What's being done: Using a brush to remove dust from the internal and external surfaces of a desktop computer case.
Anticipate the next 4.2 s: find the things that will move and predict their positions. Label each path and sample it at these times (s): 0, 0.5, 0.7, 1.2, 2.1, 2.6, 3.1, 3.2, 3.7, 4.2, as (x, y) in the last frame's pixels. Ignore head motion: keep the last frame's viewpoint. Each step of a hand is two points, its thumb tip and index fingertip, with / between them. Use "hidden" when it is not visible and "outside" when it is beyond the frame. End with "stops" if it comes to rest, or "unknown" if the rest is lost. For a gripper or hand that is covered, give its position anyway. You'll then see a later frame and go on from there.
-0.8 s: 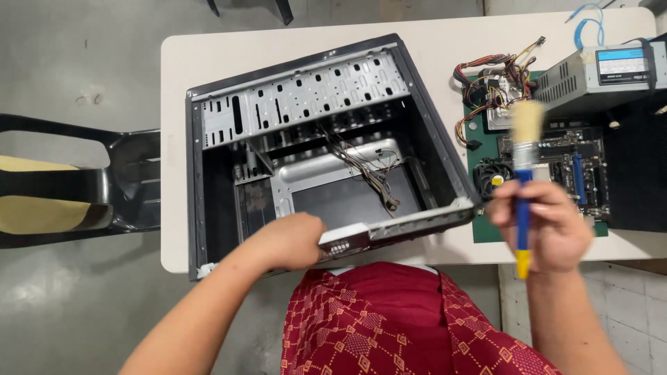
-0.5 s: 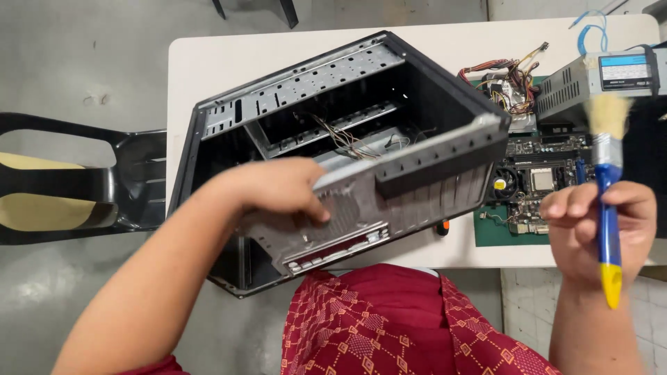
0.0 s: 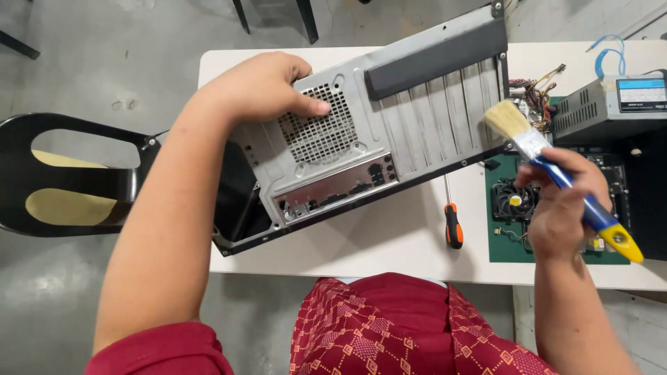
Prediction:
black desktop computer case: (360, 135) (343, 126) (343, 123) (350, 160) (340, 151) stops
blue and yellow paintbrush: (561, 177) (435, 181) (465, 128) (392, 149) (345, 213) (338, 227) (341, 226) (340, 227) (339, 216) (360, 192)
metal I/O shield plate: (336, 189) (334, 180) (333, 177) (341, 242) hidden hidden (318, 228) (317, 229) (321, 219) (333, 195)
left hand: (325, 111)/(307, 109) (326, 93)/(306, 93) (326, 89)/(298, 80) (356, 189)/(319, 172) (342, 275)/(338, 272) (342, 243)/(343, 238) (354, 245)/(349, 232) (357, 247)/(351, 234) (354, 251)/(337, 221) (338, 277)/(345, 257)
right hand: (581, 195)/(544, 154) (430, 175)/(413, 166) (443, 139)/(441, 119) (368, 185)/(384, 159) (333, 231)/(342, 217) (331, 242)/(334, 233) (329, 238)/(334, 228) (328, 240)/(333, 230) (336, 239)/(337, 218) (358, 199)/(357, 194)

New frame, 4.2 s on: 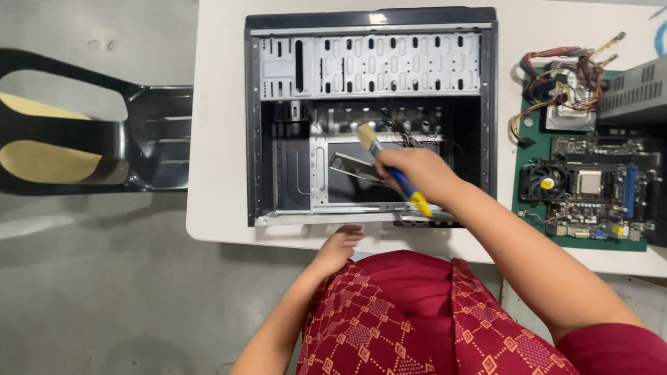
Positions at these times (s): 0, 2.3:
black desktop computer case: (371, 120) (413, 117)
left hand: (351, 252)/(358, 231) (382, 189)/(326, 198)

